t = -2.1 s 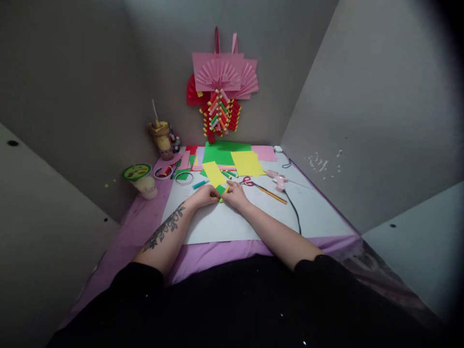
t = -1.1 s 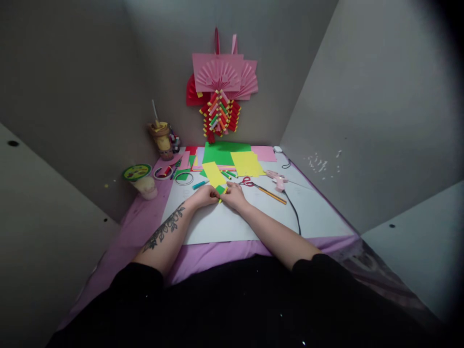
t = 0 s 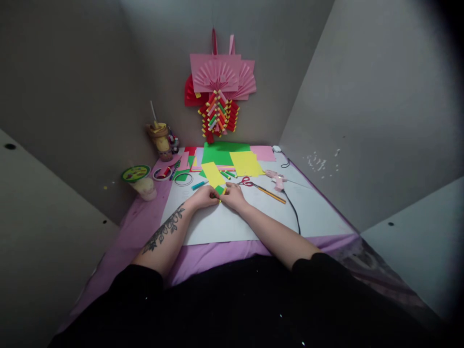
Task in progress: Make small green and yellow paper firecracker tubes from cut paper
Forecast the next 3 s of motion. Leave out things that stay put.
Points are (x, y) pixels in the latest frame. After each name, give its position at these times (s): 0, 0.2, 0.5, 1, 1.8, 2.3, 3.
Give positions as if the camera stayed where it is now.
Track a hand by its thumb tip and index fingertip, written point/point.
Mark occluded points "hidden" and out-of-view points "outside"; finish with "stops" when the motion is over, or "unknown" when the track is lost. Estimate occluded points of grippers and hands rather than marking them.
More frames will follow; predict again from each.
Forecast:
right hand: (219, 196)/(222, 198) (219, 196)/(222, 198) (220, 197)/(222, 198) (225, 195)/(225, 194) (224, 196)/(225, 195) (229, 192)/(229, 193) (231, 191)/(231, 191)

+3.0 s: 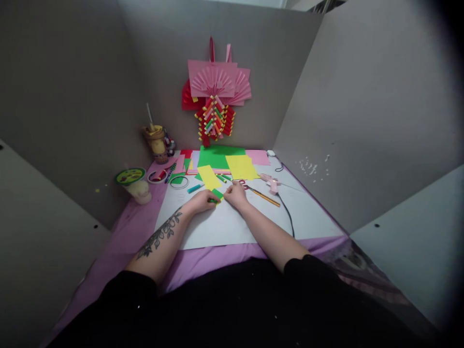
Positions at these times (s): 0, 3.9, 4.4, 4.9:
small green paper with yellow edging: (218, 195) (221, 186) (223, 182) (223, 180)
right hand: (227, 194)/(227, 194) (226, 183)/(228, 180) (229, 181)/(233, 181) (229, 181)/(232, 181)

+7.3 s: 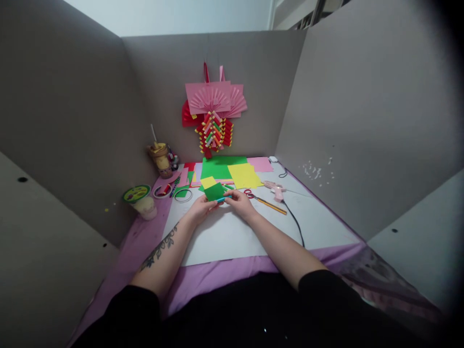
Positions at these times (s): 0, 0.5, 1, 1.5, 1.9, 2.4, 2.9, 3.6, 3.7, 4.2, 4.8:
short teal stick: (221, 200) (223, 198) (223, 199) (221, 201) (225, 200) (231, 195) (231, 196) hidden hidden hidden hidden

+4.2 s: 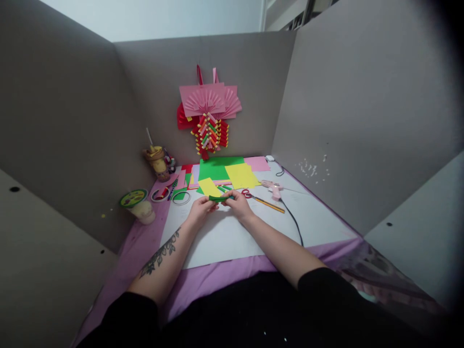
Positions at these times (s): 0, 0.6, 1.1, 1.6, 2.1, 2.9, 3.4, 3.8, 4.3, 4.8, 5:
small green paper with yellow edging: (218, 198) (215, 197) (214, 197) (207, 192) (215, 199) (212, 198) (216, 198) (218, 193) stops
short teal stick: hidden hidden hidden (219, 206) (209, 221) stops
left hand: (218, 202)/(215, 202) (218, 200)/(218, 199) (217, 200)/(216, 200) (210, 195)/(209, 195) (218, 203)/(220, 200) (217, 204)/(217, 201) (214, 200)/(213, 194) (217, 201)/(216, 197) (215, 199)/(214, 197) stops
right hand: (224, 200)/(225, 197) (223, 197)/(223, 195) (225, 196)/(224, 193) (224, 199)/(224, 196) (222, 200)/(223, 196) (220, 206)/(216, 205) (222, 202)/(220, 201) (224, 198)/(224, 194) stops

